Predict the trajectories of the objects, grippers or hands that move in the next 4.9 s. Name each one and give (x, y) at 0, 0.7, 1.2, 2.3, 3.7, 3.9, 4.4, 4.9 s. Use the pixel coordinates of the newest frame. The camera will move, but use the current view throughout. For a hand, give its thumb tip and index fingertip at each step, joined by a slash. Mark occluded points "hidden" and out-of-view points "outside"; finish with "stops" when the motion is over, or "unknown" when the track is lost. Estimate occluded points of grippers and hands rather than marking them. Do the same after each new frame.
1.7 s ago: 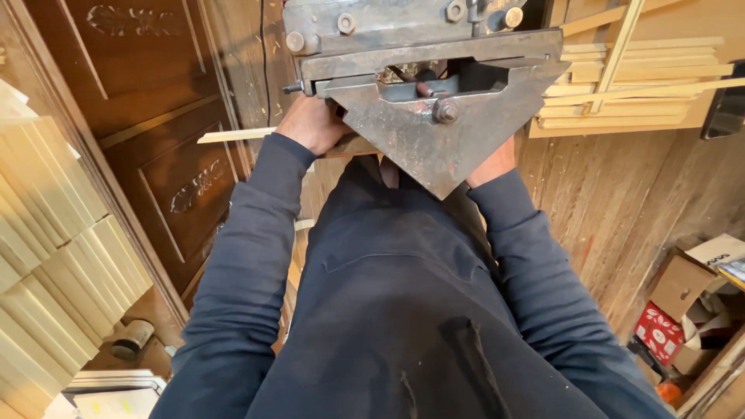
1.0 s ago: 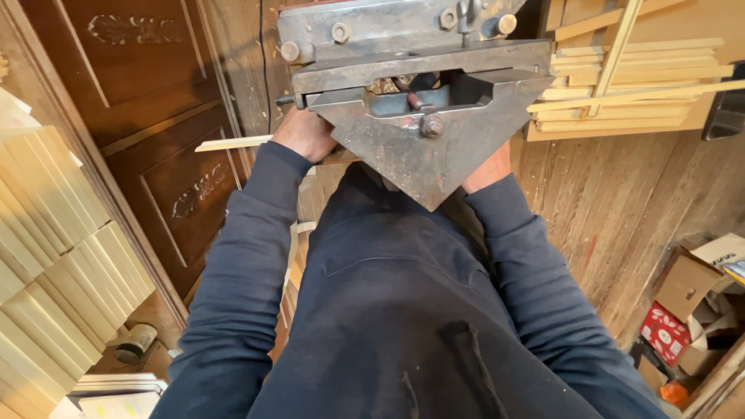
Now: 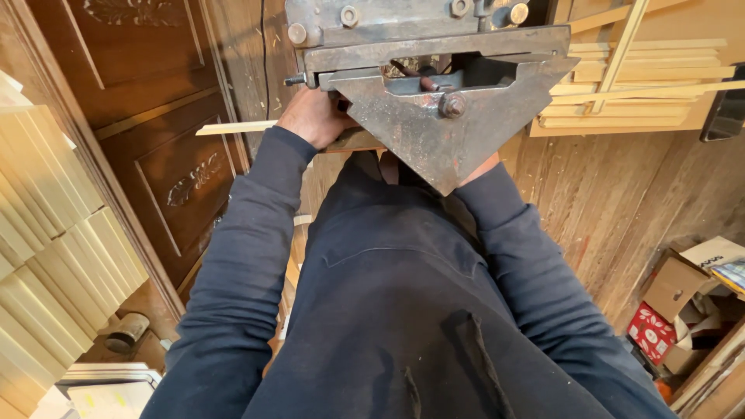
long thin wooden strip: (561, 100) (557, 96) (556, 98) (541, 96) (526, 102) (536, 88) (536, 80) (522, 85)
left hand: (360, 119)/(356, 96) (356, 117)/(352, 97) (360, 117)/(352, 100) (353, 114)/(352, 100) (343, 116)/(342, 103) (338, 112)/(336, 100) (338, 114)/(331, 97) (342, 109)/(340, 83)
right hand: (457, 99)/(424, 81) (447, 124)/(457, 105) (444, 125)/(450, 99) (448, 110)/(454, 89) (433, 116)/(442, 86) (440, 114)/(454, 89) (438, 108)/(450, 86) (438, 110)/(452, 78)

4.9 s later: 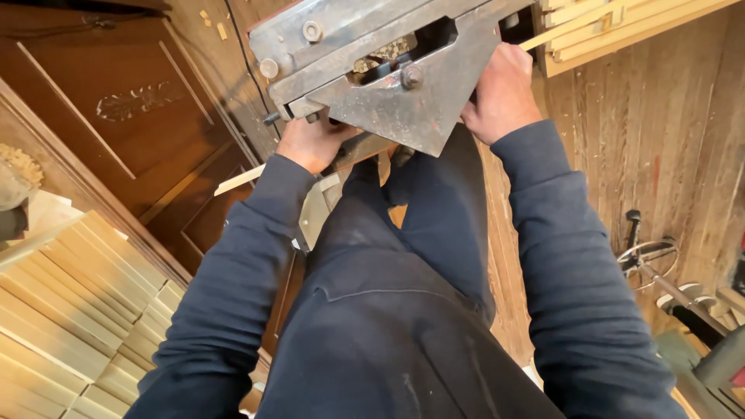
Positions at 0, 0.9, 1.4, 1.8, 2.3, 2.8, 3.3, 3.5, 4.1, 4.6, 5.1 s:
long thin wooden strip: (536, 42) (535, 45) (535, 40) (541, 38) (546, 36) (544, 37) (541, 40) (535, 44) (539, 46) (534, 62) (549, 50)
left hand: (357, 128)/(348, 103) (358, 128)/(349, 112) (359, 125)/(344, 108) (355, 129)/(351, 107) (341, 125)/(344, 110) (350, 124)/(348, 106) (361, 125)/(349, 101) (367, 126)/(357, 113) stops
right hand: (452, 97)/(456, 62) (457, 88)/(460, 61) (455, 92)/(458, 65) (457, 97)/(461, 60) (451, 100)/(462, 74) (451, 100)/(460, 75) (454, 98)/(458, 73) (455, 96)/(459, 71) (456, 94)/(458, 68) (453, 104)/(456, 77) (462, 95)/(460, 69)

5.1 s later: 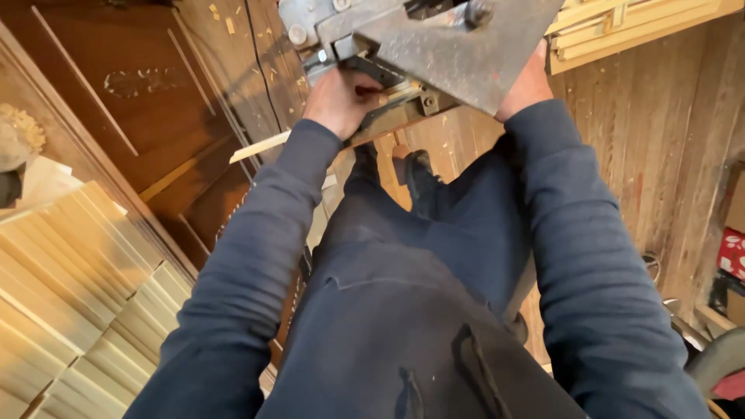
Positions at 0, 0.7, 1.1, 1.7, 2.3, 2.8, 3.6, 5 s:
long thin wooden strip: (559, 26) (570, 25) (600, 20) (609, 20) (556, 32) (567, 25) (566, 22) (553, 23)
left hand: (381, 101)/(374, 90) (383, 112)/(378, 101) (382, 114)/(368, 95) (382, 114)/(379, 105) (384, 112)/(380, 104) (385, 112)/(380, 104) (384, 112)/(379, 103) (380, 111)/(373, 100)
right hand: (473, 72)/(472, 48) (472, 70)/(470, 53) (504, 59)/(495, 50) (507, 60)/(509, 38) (428, 127)/(424, 104) (423, 121)/(424, 108) (429, 128)/(422, 107) (416, 119)/(413, 110)

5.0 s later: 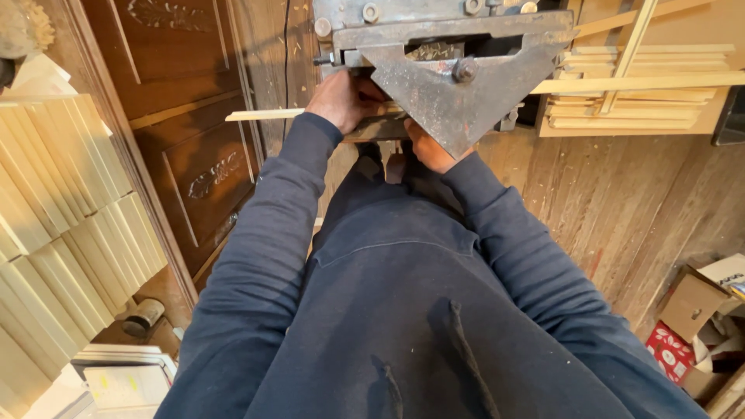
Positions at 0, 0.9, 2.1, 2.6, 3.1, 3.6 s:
long thin wooden strip: (545, 86) (545, 89) (418, 138) (409, 141) (414, 136) (437, 136)
left hand: (379, 110)/(376, 99) (379, 112)/(375, 95) (215, 144)/(202, 121) (232, 127)/(224, 115) (238, 124)/(231, 114) (157, 139)/(156, 132)
right hand: (409, 128)/(408, 119) (381, 139)/(395, 92) (364, 150)/(366, 110) (364, 152)/(369, 113) stops

